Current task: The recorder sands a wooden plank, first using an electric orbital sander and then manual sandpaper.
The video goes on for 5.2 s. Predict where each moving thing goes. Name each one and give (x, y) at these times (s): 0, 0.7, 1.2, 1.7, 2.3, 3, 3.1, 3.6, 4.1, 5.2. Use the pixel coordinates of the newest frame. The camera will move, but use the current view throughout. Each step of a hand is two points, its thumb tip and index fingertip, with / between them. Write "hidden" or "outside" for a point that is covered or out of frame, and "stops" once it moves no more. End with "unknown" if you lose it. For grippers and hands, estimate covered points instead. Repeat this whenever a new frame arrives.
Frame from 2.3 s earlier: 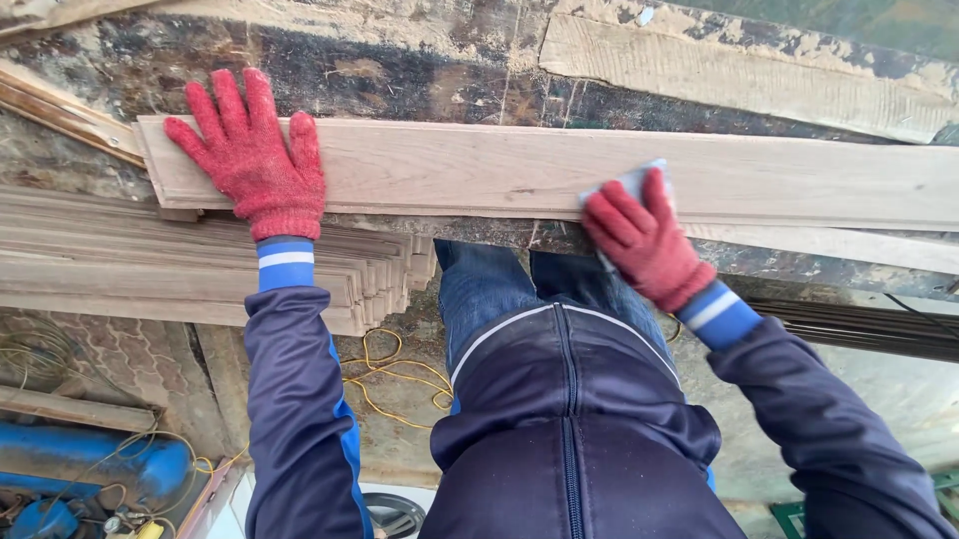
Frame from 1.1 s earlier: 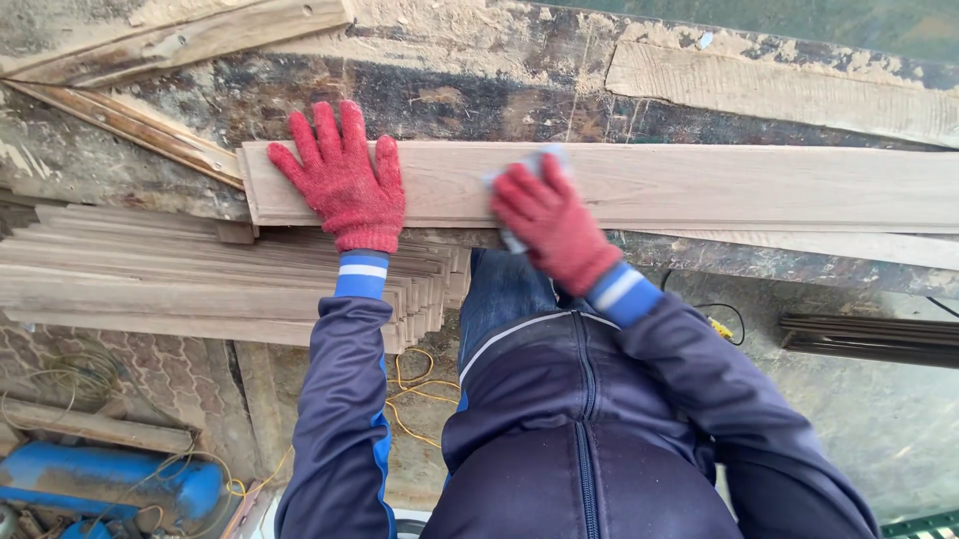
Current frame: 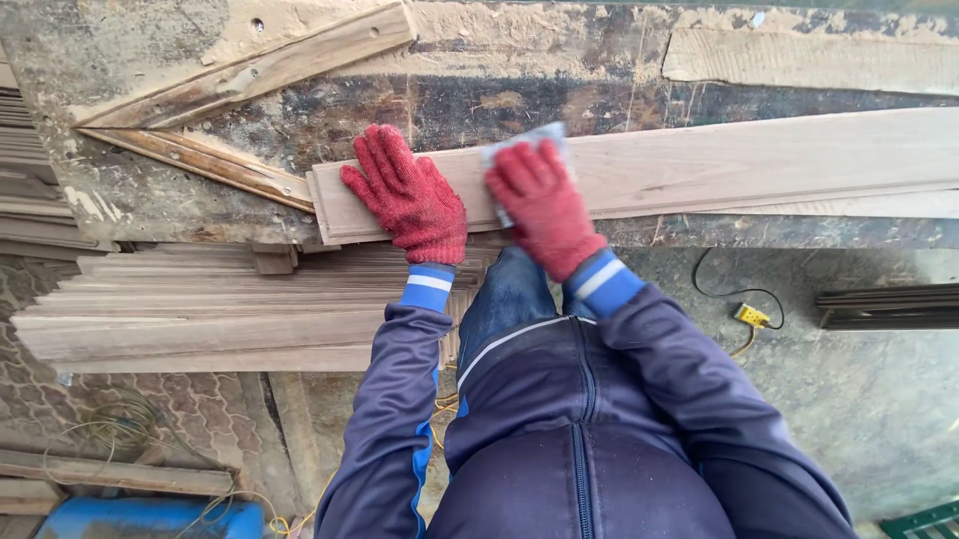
long pale wooden plank: (764, 162) (729, 179) (724, 190) (719, 187) (753, 165) (704, 168) (692, 166) (716, 150) (742, 148) (771, 139)
grey-blue sandpaper piece: (526, 162) (619, 197) (413, 188) (433, 185) (638, 198) (749, 201) (736, 196) (844, 167) (863, 166) outside
left hand: (426, 156)/(389, 129) (374, 171)/(317, 150) (341, 179)/(296, 155) (340, 176)/(294, 148) (331, 170)/(289, 143) (580, 116)/(546, 76) (605, 112)/(562, 68) (610, 97)/(573, 55) (616, 100)/(584, 57) (621, 94)/(598, 50)
right hand: (525, 207)/(494, 174) (609, 236)/(573, 210) (419, 226)/(388, 210) (429, 220)/(404, 207) (620, 231)/(605, 199) (720, 235)/(714, 206) (708, 234)/(702, 203) (808, 207)/(794, 174) (836, 203)/(817, 178) (939, 167)/(958, 140)

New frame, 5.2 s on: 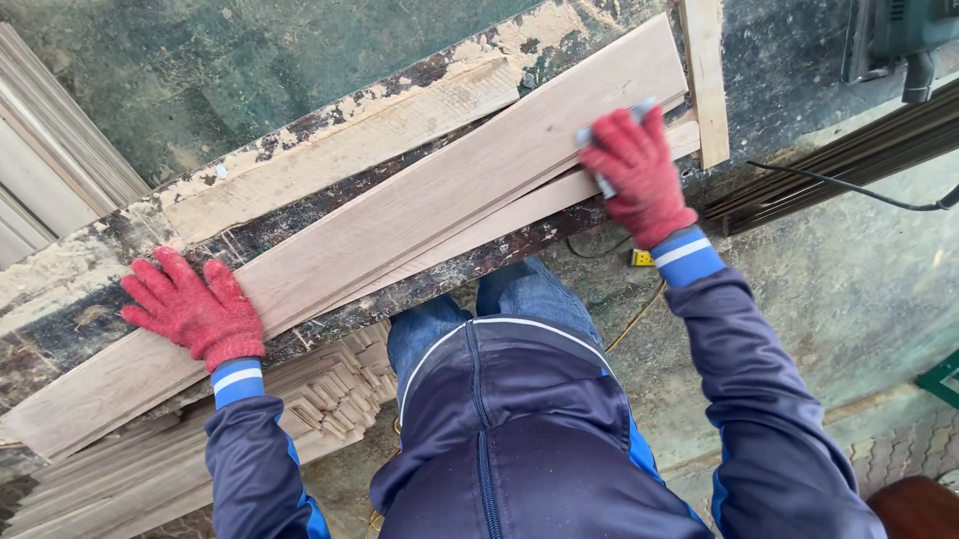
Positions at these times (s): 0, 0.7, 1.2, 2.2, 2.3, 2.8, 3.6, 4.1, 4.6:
long pale wooden plank: (372, 235) (364, 234) (351, 246) (321, 272) (318, 276) (330, 267) (317, 269) stops
grey-blue sandpaper piece: (619, 138) (649, 133) (676, 105) (470, 172) (543, 140) (384, 237) (429, 180) (428, 179) (464, 161)
left hand: (216, 263)/(162, 247) (218, 260)/(163, 246) (223, 263)/(167, 249) (219, 271)/(156, 265) (222, 274)/(175, 271) (232, 294)/(216, 305) (240, 285)/(188, 270) (242, 283)/(196, 267) (244, 280)/(196, 265)
right hand: (593, 158)/(572, 141) (617, 145)/(608, 130) (651, 116)/(668, 88) (449, 217)/(431, 188) (499, 177)/(500, 148) (393, 270)/(359, 247) (398, 200)/(398, 182) (397, 202)/(400, 182) (433, 179)/(432, 160)

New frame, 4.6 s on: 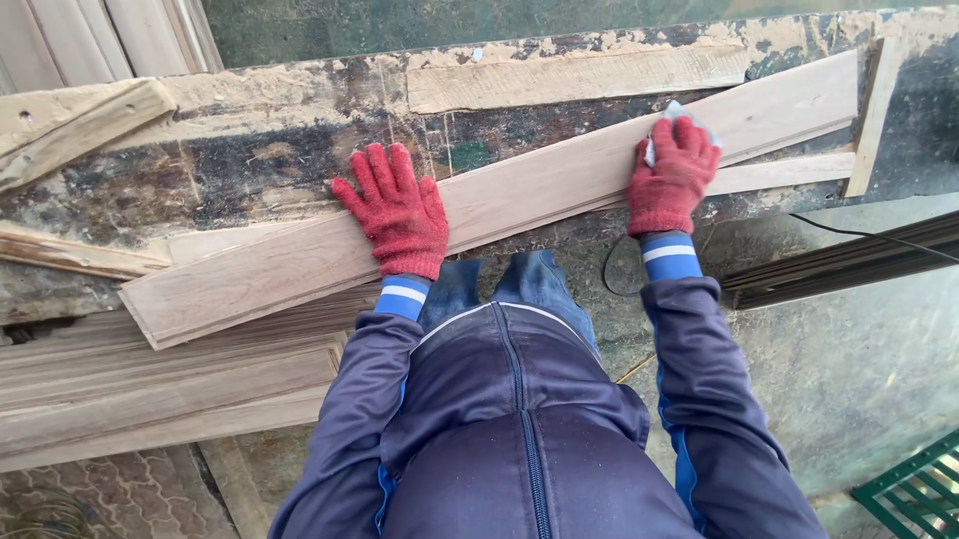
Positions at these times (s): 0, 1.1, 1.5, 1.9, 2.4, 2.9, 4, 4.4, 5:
long pale wooden plank: (512, 196) (501, 196) (501, 199) (495, 205) (496, 205) (498, 201) (532, 182) (486, 193) (508, 186)
grey-blue sandpaper piece: (677, 136) (571, 151) (400, 212) (454, 209) (573, 187) (547, 210) (687, 171) (547, 182) (661, 140)
left hand: (432, 181)/(397, 148) (285, 231)/(225, 211) (286, 228)/(232, 207) (285, 227)/(233, 206) (286, 225)/(233, 205) (287, 225)/(232, 205) (282, 221)/(231, 200) (449, 150)/(399, 117) (474, 144)/(423, 118)
right hand: (631, 146)/(642, 127) (538, 186)/(530, 160) (406, 257)/(381, 229) (426, 241)/(420, 216) (535, 214)/(535, 188) (513, 239)/(505, 216) (647, 189)/(645, 163) (529, 224)/(521, 191) (638, 167)/(641, 130)

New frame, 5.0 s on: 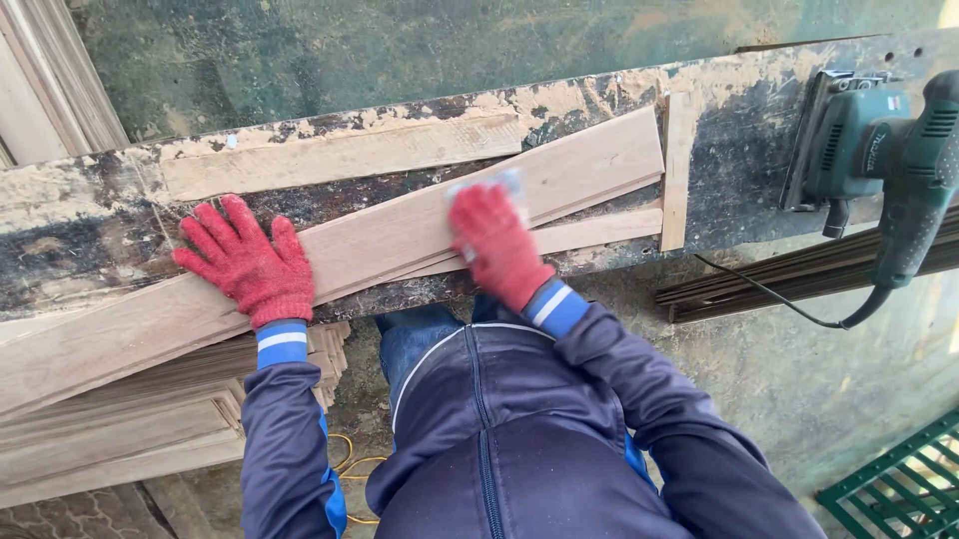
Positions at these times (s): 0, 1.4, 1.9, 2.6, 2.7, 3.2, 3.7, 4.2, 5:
long pale wooden plank: (337, 256) (196, 307) (169, 312) (126, 341) (120, 347) (98, 353) (101, 350) (145, 335) (276, 273)
grey-blue sandpaper piece: (485, 202) (225, 280) (73, 333) outside (16, 375) outside (23, 373) outside (80, 343)
left hand: (288, 220)/(227, 198) (60, 367)/(87, 375) (92, 350)/(130, 357) (53, 373)/(98, 374) (25, 386)/(71, 391) (27, 389)/(57, 399) (28, 382)/(63, 391) (27, 386)/(59, 391) (11, 388)/(49, 389)
right hand: (468, 229)/(464, 194) (246, 324)/(223, 307) (88, 383)/(99, 351) (22, 406)/(10, 393) (31, 415)/(38, 393) outside/(6, 394) (38, 408)/(47, 384) outside (82, 392)/(63, 367)

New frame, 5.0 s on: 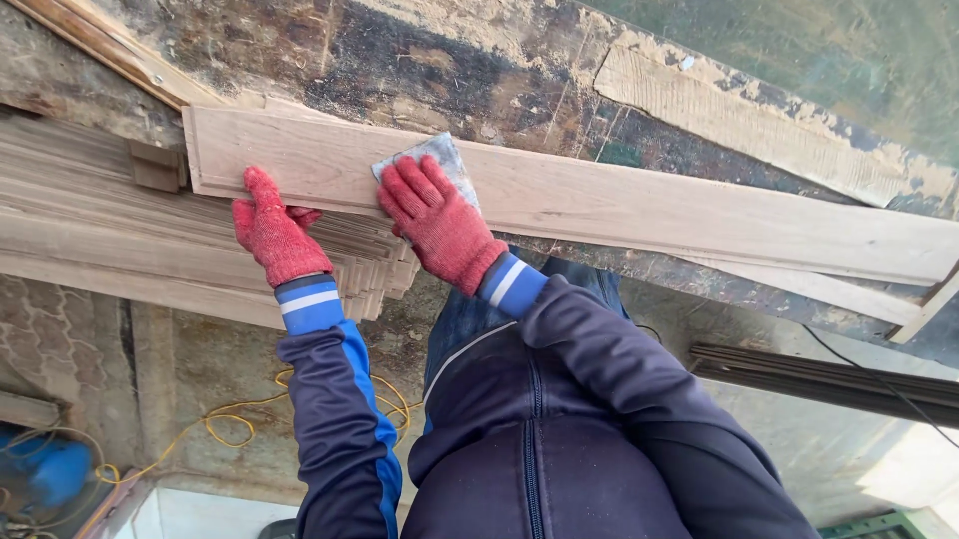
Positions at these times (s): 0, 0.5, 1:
long pale wooden plank: (587, 201) (610, 203) (562, 199)
grey-blue sandpaper piece: (424, 175) (566, 209) (516, 159)
left hand: (250, 171)/(259, 188) (259, 156)/(277, 179) (224, 146)/(235, 156)
right hand: (395, 227)/(389, 190) (522, 247)/(521, 216) (483, 219)/(474, 168)

